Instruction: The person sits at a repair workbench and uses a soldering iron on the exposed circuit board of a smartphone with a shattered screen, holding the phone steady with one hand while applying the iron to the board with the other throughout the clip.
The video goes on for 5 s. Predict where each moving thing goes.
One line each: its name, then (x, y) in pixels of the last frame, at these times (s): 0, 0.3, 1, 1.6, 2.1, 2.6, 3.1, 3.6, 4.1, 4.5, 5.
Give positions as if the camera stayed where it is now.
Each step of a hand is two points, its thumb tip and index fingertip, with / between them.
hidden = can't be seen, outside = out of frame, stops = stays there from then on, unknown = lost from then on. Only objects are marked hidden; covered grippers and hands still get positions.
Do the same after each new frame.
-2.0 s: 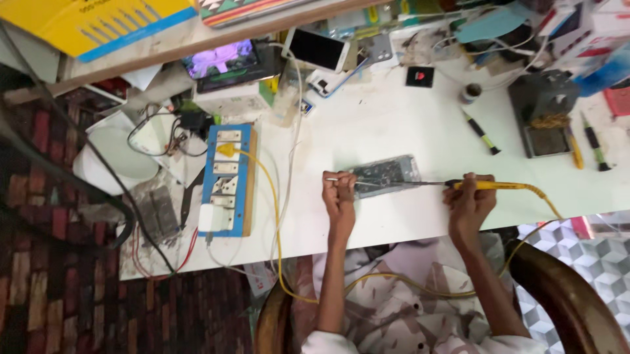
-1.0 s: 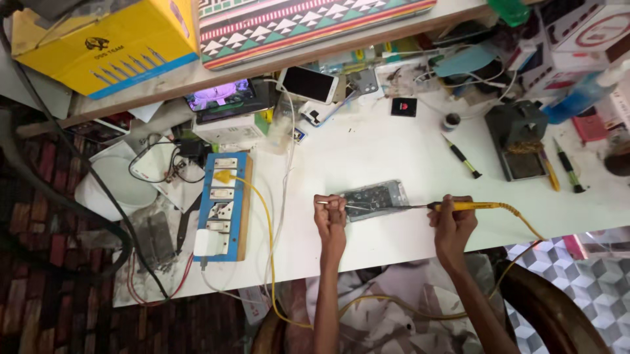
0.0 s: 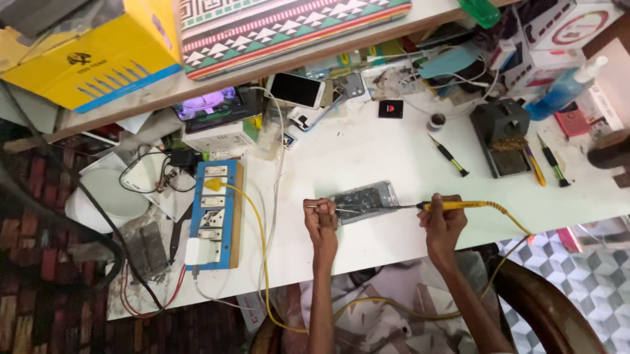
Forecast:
left hand: (321, 203)/(324, 205) (322, 203)/(325, 205) (328, 202)/(331, 204) (329, 203)/(334, 205) (331, 205)/(333, 205) (331, 206)/(339, 209) (330, 205)/(335, 205) (331, 206)/(337, 208) (333, 206)/(339, 209) stops

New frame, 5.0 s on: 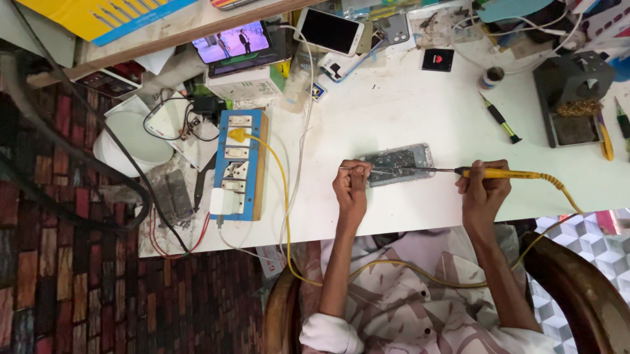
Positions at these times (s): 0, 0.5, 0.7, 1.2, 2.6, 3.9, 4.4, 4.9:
yellow soldering iron: (492, 173) (492, 167) (494, 168) (495, 167) (498, 162) (488, 164) (492, 159) (493, 156)
right hand: (478, 160)/(478, 170) (478, 156)/(474, 165) (481, 157)/(476, 167) (482, 155)/(476, 164) (486, 150)/(476, 160) (477, 155)/(469, 162) (481, 148)/(471, 157) (481, 144)/(473, 155)

